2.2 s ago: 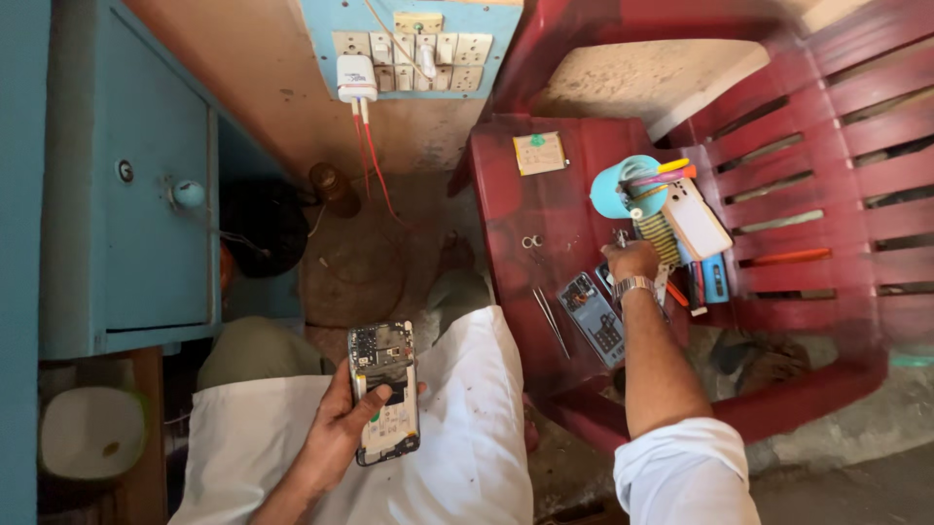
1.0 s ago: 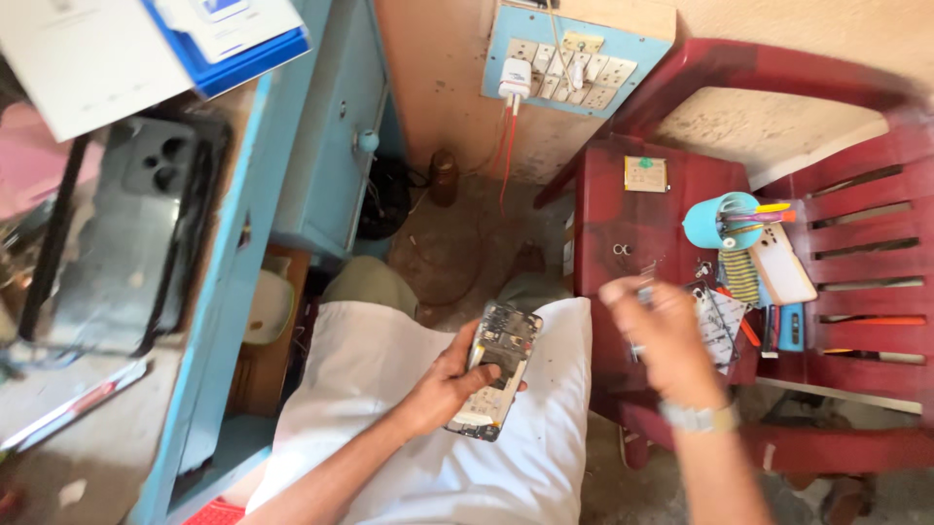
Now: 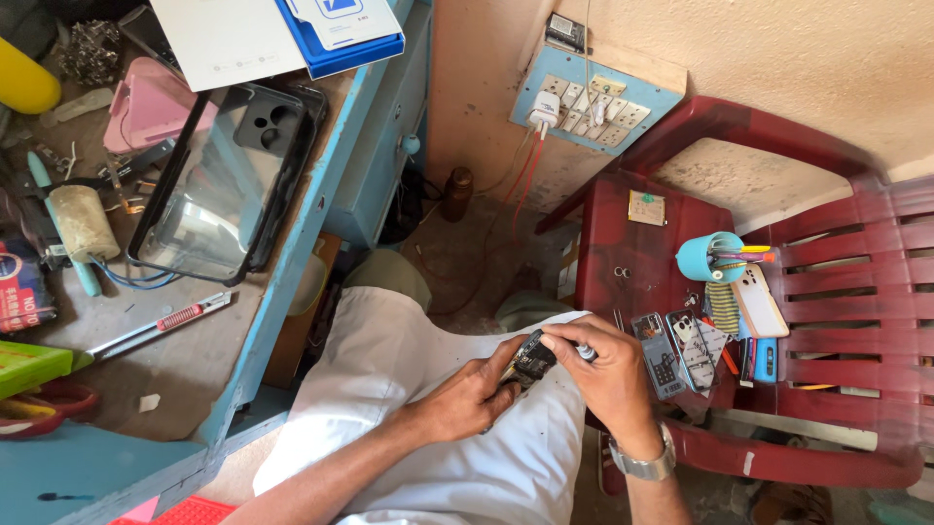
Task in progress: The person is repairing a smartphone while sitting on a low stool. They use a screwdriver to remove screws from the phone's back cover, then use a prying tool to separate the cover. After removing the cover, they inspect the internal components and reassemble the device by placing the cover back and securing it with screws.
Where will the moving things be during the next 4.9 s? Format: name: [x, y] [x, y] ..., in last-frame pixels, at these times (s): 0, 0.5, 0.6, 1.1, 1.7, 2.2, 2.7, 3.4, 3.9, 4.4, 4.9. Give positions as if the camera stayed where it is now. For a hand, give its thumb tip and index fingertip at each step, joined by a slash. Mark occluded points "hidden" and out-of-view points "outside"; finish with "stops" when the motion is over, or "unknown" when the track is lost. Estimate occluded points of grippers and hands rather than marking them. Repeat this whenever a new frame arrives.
opened smartphone with exposed internals: [522, 372] [513, 375] [509, 370] [509, 368] [522, 339] [539, 335] [554, 337] [559, 328] [561, 326] [560, 324] [537, 321]
small silver precision screwdriver: [584, 350] [593, 325] [590, 323] [566, 339] [558, 333] [578, 329] [609, 335] [609, 319] [611, 318] [604, 326] [704, 302]
left hand: [514, 392]/[528, 333] [519, 376]/[526, 324] [513, 371]/[519, 320] [515, 371]/[520, 320] [511, 362]/[519, 310] [524, 359]/[534, 307] [543, 361]/[553, 312] [547, 351]/[556, 303] [548, 348]/[560, 300] [547, 349]/[558, 301] [535, 320]/[534, 281]
right hand: [548, 341]/[548, 328] [561, 329]/[568, 299] [573, 333]/[582, 298] [552, 334]/[558, 313] [557, 331]/[565, 328] [581, 327]/[585, 327] [607, 333]/[608, 324] [606, 319]/[605, 314] [610, 319]/[614, 300] [607, 321]/[601, 307] [693, 271]/[694, 280]

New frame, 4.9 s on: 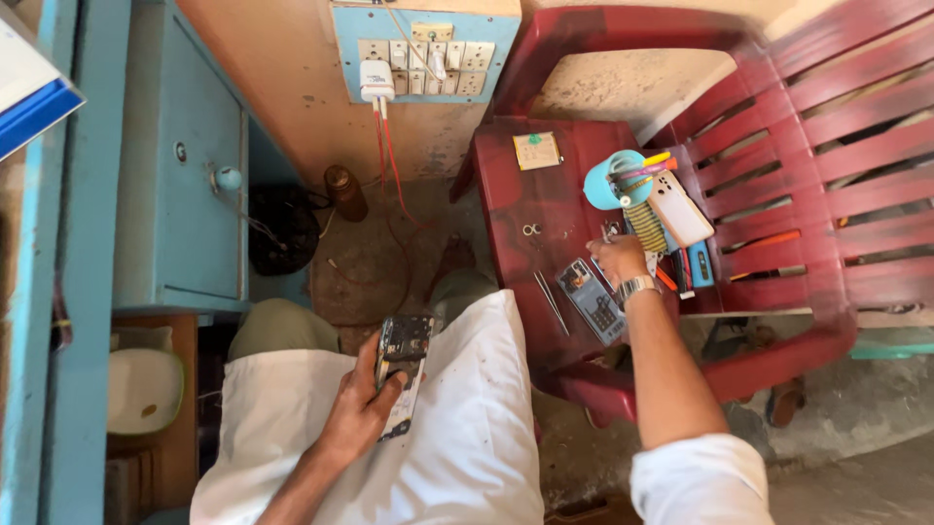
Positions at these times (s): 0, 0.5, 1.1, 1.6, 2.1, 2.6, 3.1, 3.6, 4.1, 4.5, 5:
opened smartphone with exposed internals: [401, 375] [408, 340] [398, 351] [378, 418] [387, 466] [383, 459] [385, 459] [385, 438] stops
small silver precision screwdriver: [603, 267] [583, 211] [582, 217] [500, 340] [449, 417] [442, 413] [458, 399] [447, 435] [438, 431] [427, 427] [430, 430]
left hand: [398, 376]/[388, 329] [407, 343]/[397, 303] [397, 349]/[392, 308] [375, 418]/[373, 354] [385, 472]/[388, 400] [388, 464]/[386, 398] [387, 462]/[392, 395] [385, 443]/[379, 377] stops
right hand: [584, 237]/[588, 246] [566, 203]/[573, 210] [562, 210]/[579, 226] [477, 340]/[474, 340] [417, 417]/[420, 408] [409, 409]/[412, 395] [418, 407]/[418, 391] [431, 435]/[436, 409] [418, 423]/[419, 400] stops

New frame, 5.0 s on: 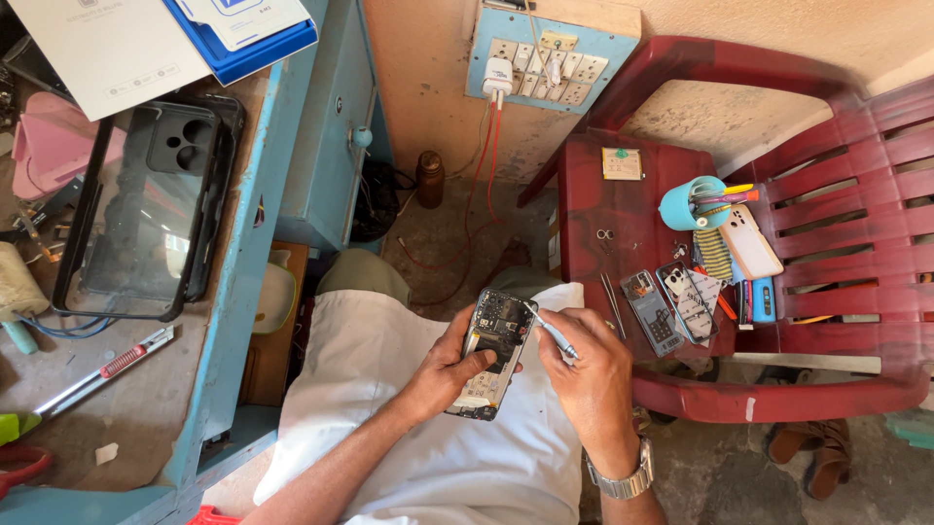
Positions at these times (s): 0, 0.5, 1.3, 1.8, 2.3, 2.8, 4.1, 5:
opened smartphone with exposed internals: [490, 354] [492, 347] [504, 330] [508, 324] [508, 322] [508, 324] [488, 302] [498, 391]
small silver precision screwdriver: [556, 335] [554, 334] [556, 330] [568, 327] [559, 323] [563, 325] [642, 223] [568, 340]
left hand: [492, 356]/[489, 302] [493, 357]/[488, 304] [494, 354]/[498, 304] [499, 347]/[504, 298] [498, 347]/[503, 295] [497, 347]/[504, 298] [489, 301]/[483, 266] [502, 391]/[510, 339]
right hand: [540, 331]/[545, 309] [541, 331]/[545, 310] [554, 321]/[561, 320] [558, 321]/[563, 306] [559, 315]/[558, 309] [558, 321]/[561, 302] [640, 219]/[648, 225] [547, 341]/[548, 338]

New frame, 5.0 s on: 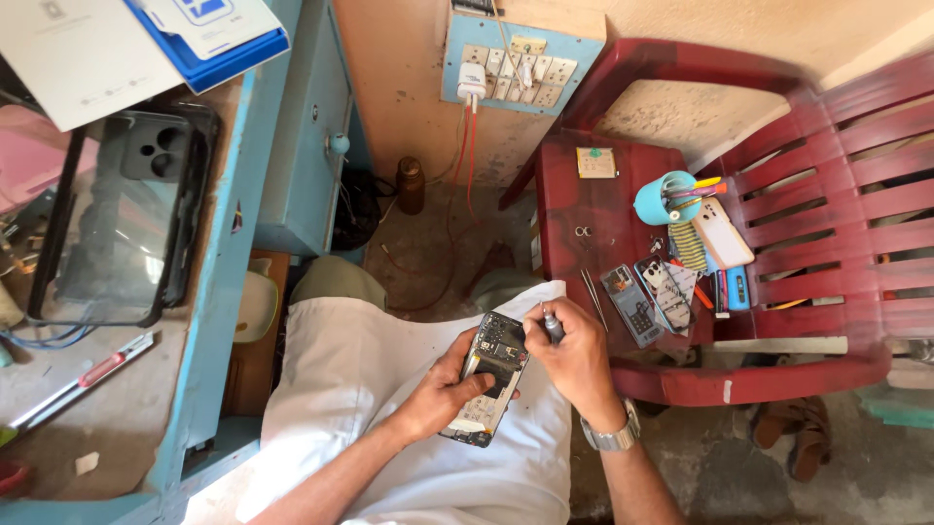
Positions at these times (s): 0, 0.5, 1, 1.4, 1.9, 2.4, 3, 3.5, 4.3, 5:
opened smartphone with exposed internals: [486, 379] [485, 381] [487, 372] [479, 365] [477, 361] [484, 338] [482, 333] [484, 330] [489, 323] [490, 321]
small silver precision screwdriver: [552, 325] [539, 345] [550, 341] [541, 330] [533, 333] [531, 334] [523, 330] [531, 332] [534, 321] [537, 317]
left hand: [491, 379]/[496, 329] [492, 383]/[495, 328] [484, 384]/[494, 332] [480, 367]/[483, 317] [480, 363]/[482, 314] [477, 361]/[478, 311] [470, 359]/[476, 307] [471, 356]/[479, 305] [475, 349]/[483, 298] [476, 347]/[484, 297]
right hand: [532, 327]/[532, 325] [517, 335]/[520, 325] [519, 336]/[523, 326] [532, 340]/[535, 309] [519, 331]/[524, 311] [516, 332]/[531, 317] [524, 326]/[524, 323] [525, 326]/[529, 323] [527, 317]/[529, 307] [530, 316]/[530, 305]

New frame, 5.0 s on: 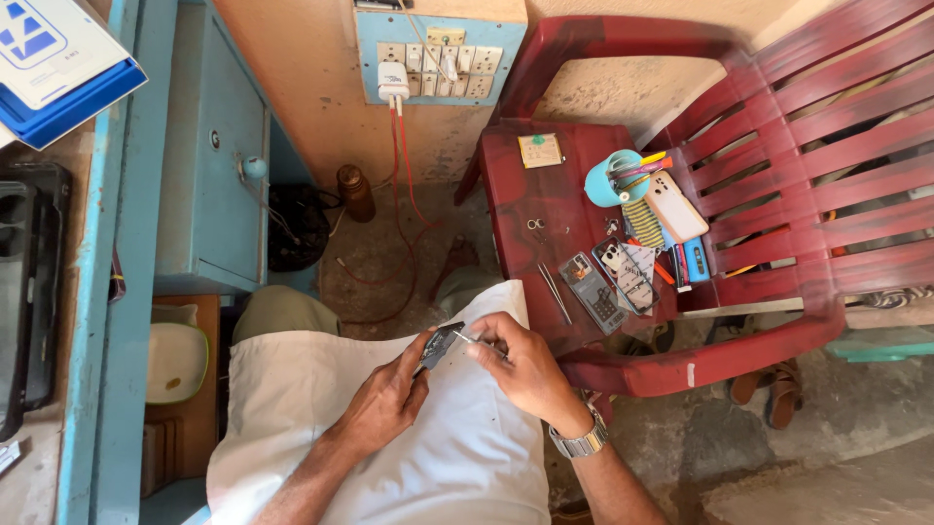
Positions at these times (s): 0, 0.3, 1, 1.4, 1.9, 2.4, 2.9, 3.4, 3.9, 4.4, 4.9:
opened smartphone with exposed internals: [436, 350] [436, 351] [435, 343] [443, 319] [452, 315] [438, 329] [418, 367] [421, 416] [429, 409] [444, 414] [437, 406]
small silver precision screwdriver: [483, 343] [477, 348] [622, 253] [636, 204] [625, 204] [637, 204] [690, 231] [517, 410] [540, 393] [487, 419] [489, 399]
left hand: [425, 381]/[427, 325] [425, 381]/[427, 325] [424, 367]/[422, 321] [433, 342]/[434, 296] [444, 337]/[445, 293] [439, 333]/[433, 298] [416, 367]/[411, 312] [421, 416]/[419, 355] [428, 407]/[407, 333] [443, 395]/[461, 394] [439, 389]/[449, 390]
right hand: [474, 343]/[475, 329] [475, 341]/[477, 338] [607, 261]/[609, 261] [612, 190]/[619, 192] [611, 196]/[626, 205] [623, 188]/[631, 210] [675, 211]/[667, 212] [491, 396]/[484, 394] [513, 381]/[508, 379] [456, 402]/[459, 392] [451, 398]/[451, 385]

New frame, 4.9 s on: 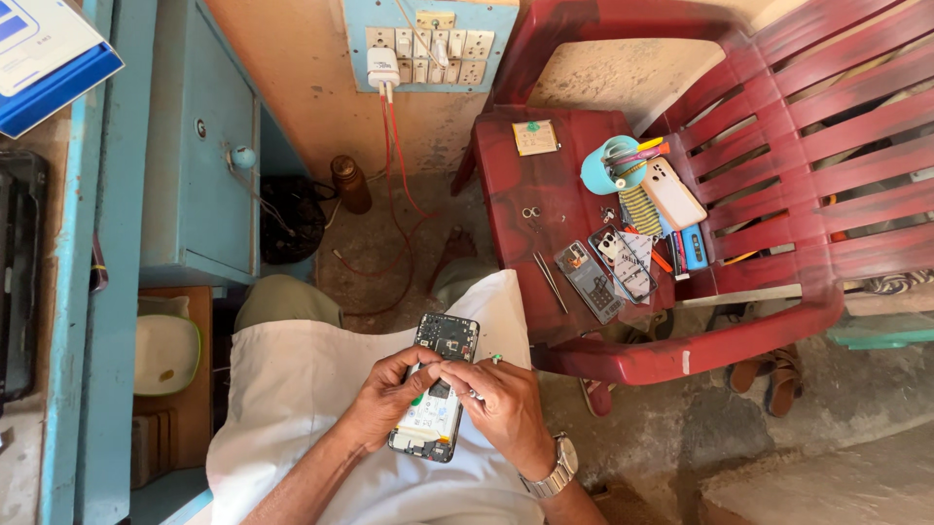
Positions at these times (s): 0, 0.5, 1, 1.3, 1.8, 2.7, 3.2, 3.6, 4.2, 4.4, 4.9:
opened smartphone with exposed internals: [433, 388] [427, 371] [421, 348] [423, 348] [427, 357] [421, 389] [341, 364] [331, 377] [310, 383] [300, 381] [299, 382]
small silver precision screwdriver: [485, 379] [587, 260] [579, 202] [571, 201] [563, 215] [496, 374] [537, 370] [530, 373] [539, 375] [532, 371] [453, 371]
left hand: [435, 372]/[444, 373] [431, 361]/[437, 362] [425, 343]/[424, 348] [425, 345]/[426, 345] [427, 356]/[427, 353] [421, 386]/[420, 383] [338, 360]/[340, 360] [320, 369]/[327, 372] [296, 376]/[304, 379] [286, 374]/[296, 379] [287, 378]/[293, 381]
right hand: [447, 379]/[446, 365] [563, 258]/[564, 257] [556, 197]/[563, 197] [558, 195]/[568, 198] [536, 215]/[535, 215] [466, 366]/[467, 357] [516, 353]/[515, 350] [513, 361]/[509, 358] [525, 355]/[523, 357] [516, 349]/[513, 355] [451, 375]/[445, 364]

